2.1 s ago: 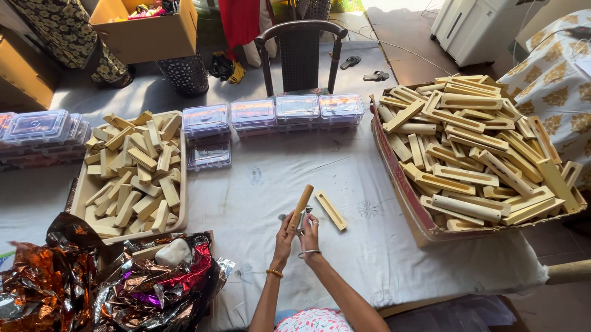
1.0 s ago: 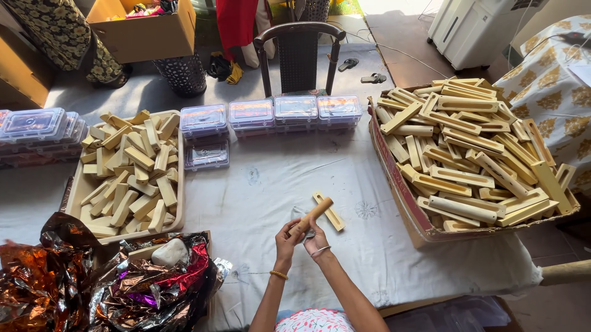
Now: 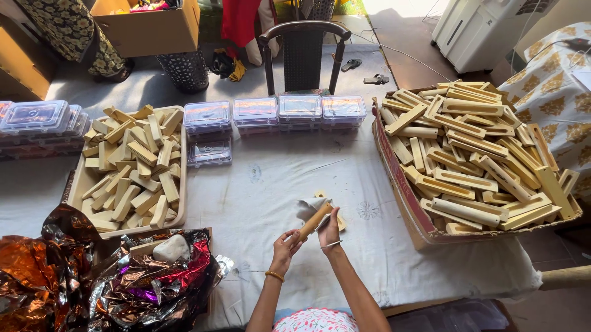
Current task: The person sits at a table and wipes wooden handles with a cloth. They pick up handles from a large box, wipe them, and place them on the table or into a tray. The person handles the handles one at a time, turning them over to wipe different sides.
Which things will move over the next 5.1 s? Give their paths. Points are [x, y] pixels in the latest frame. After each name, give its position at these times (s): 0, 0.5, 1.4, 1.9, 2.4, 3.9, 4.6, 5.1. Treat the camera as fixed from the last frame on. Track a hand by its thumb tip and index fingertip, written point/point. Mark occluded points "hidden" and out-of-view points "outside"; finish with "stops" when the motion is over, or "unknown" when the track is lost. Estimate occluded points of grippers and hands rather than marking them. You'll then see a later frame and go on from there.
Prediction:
brown slotted wooden handle: [314, 221] [318, 221] [319, 226] [321, 230] [322, 224] [311, 238] [316, 224] [312, 219]
small grey wiping cloth: [312, 208] [314, 227] [316, 229] [315, 231] [315, 231] [328, 236] [323, 215] [340, 210]
left hand: [298, 231]/[298, 229] [304, 232]/[304, 232] [302, 238]/[299, 235] [308, 248]/[304, 239] [304, 236]/[308, 250] [296, 237]/[295, 246] [305, 235]/[312, 247] [301, 235]/[309, 247]
right hand: [334, 206]/[326, 202] [307, 218]/[308, 215] [314, 213]/[313, 218] [315, 218]/[315, 223] [321, 215]/[318, 219] [318, 215]/[319, 225] [322, 208]/[315, 208] [354, 206]/[338, 199]

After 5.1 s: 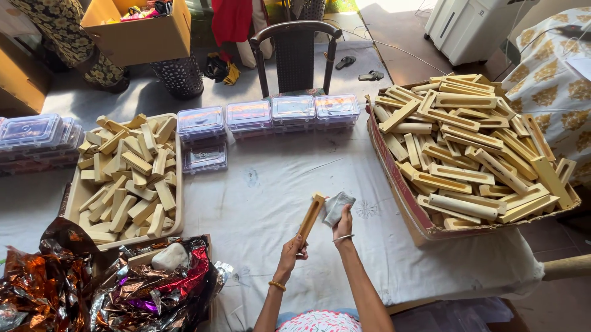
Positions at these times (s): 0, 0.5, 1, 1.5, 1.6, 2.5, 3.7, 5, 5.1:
brown slotted wooden handle: [309, 219] [300, 214] [302, 223] [299, 221] [297, 221] [298, 226] [297, 236] stops
small grey wiping cloth: [337, 208] [304, 221] [313, 207] [309, 224] [311, 223] [304, 229] [316, 229] [284, 242] [287, 241]
left hand: [299, 235]/[307, 247] [296, 231]/[302, 242] [299, 236]/[297, 243] [287, 233]/[289, 241] [285, 232]/[288, 243] [288, 235]/[287, 245] [284, 241]/[288, 245] [273, 240]/[277, 237] [273, 240]/[276, 238]
right hand: [350, 204]/[335, 198] [308, 218]/[302, 213] [312, 212]/[311, 205] [310, 221]/[309, 219] [318, 216]/[319, 215] [299, 240]/[293, 236] [315, 225]/[315, 219] [288, 244]/[285, 239] [292, 247]/[286, 237]

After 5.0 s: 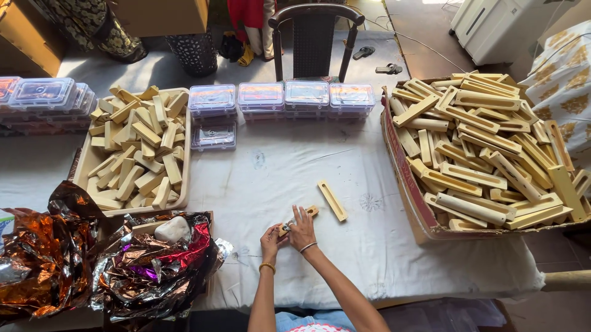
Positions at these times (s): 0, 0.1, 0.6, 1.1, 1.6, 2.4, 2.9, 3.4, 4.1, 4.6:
small grey wiping cloth: [287, 227] [291, 227] [292, 228] [293, 227] [310, 218] [309, 217] [291, 223] [303, 219] [303, 221] [318, 215]
right hand: [291, 229]/[289, 224] [295, 233]/[290, 222] [293, 239]/[291, 225] [294, 240]/[293, 225] [310, 224]/[311, 213] [316, 225]/[311, 217] [275, 240]/[278, 219] [282, 234]/[291, 211] [286, 231]/[292, 211] [303, 228]/[309, 206]

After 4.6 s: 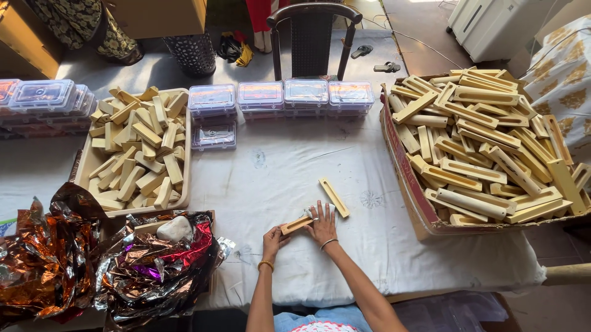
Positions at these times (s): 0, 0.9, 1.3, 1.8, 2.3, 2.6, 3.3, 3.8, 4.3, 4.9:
small grey wiping cloth: [319, 213] [300, 228] [323, 216] [317, 213] [286, 231] [297, 231] [287, 231] [286, 233] [293, 230] [304, 227]
left hand: [279, 224]/[287, 224] [279, 226]/[285, 224] [279, 225]/[288, 225] [284, 225]/[288, 224] [285, 234]/[277, 220] [294, 236]/[283, 221] [290, 233]/[281, 222] stops
right hand: [304, 227]/[310, 205] [279, 248]/[279, 224] [297, 232]/[304, 210] [299, 230]/[297, 211] [285, 242]/[273, 231] [303, 230]/[295, 224] [291, 230]/[282, 223] [292, 229]/[286, 224] [302, 238]/[286, 227] [285, 237]/[285, 223]

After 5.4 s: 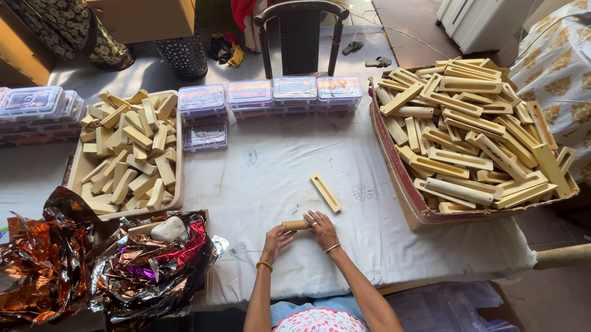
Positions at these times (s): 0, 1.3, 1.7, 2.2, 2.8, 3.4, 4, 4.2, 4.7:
small grey wiping cloth: [316, 219] [307, 217] [291, 227] [307, 220] [310, 210] [305, 210] [297, 213] [308, 210] [305, 209]
left hand: [284, 227]/[287, 223] [277, 224]/[284, 223] [274, 224]/[281, 224] [274, 224]/[282, 222] [274, 222]/[284, 220] [271, 220]/[285, 219] [286, 225]/[286, 218] [289, 228]/[287, 217] [288, 229]/[283, 219]
right hand: [309, 228]/[303, 213] [299, 231]/[296, 213] [289, 241]/[279, 222] [289, 234]/[292, 212] [315, 221]/[301, 208] [301, 225]/[297, 207] [305, 222]/[292, 209] [303, 218]/[302, 204] [305, 221]/[303, 205]

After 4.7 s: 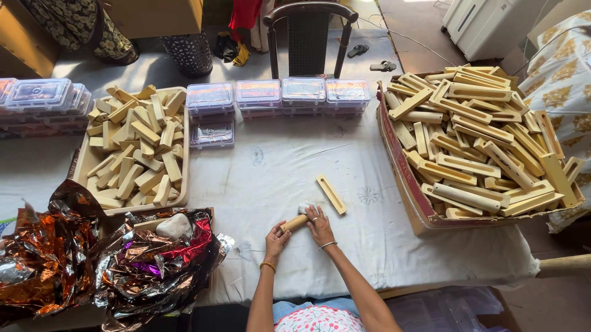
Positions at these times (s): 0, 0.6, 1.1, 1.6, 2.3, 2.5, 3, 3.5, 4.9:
brown slotted wooden handle: [300, 219] [302, 223] [302, 224] [300, 224] [302, 223] [301, 231] [299, 222] [302, 212] [312, 216]
small grey wiping cloth: [307, 210] [300, 221] [285, 223] [306, 212] [322, 213] [318, 217] [328, 217] [332, 214] [327, 211]
left hand: [290, 230]/[285, 219] [283, 225]/[279, 215] [270, 222]/[281, 219] [275, 222]/[284, 221] [282, 223]/[287, 223] [296, 227]/[298, 230] [301, 229]/[298, 228] [298, 217]/[301, 218] [302, 217]/[308, 222]
right hand: [308, 222]/[306, 206] [306, 229]/[298, 215] [288, 232]/[279, 219] [313, 230]/[304, 210] [326, 219]/[323, 203] [322, 227]/[319, 209] [329, 210]/[336, 199] [346, 202]/[331, 196] [353, 202]/[330, 193]

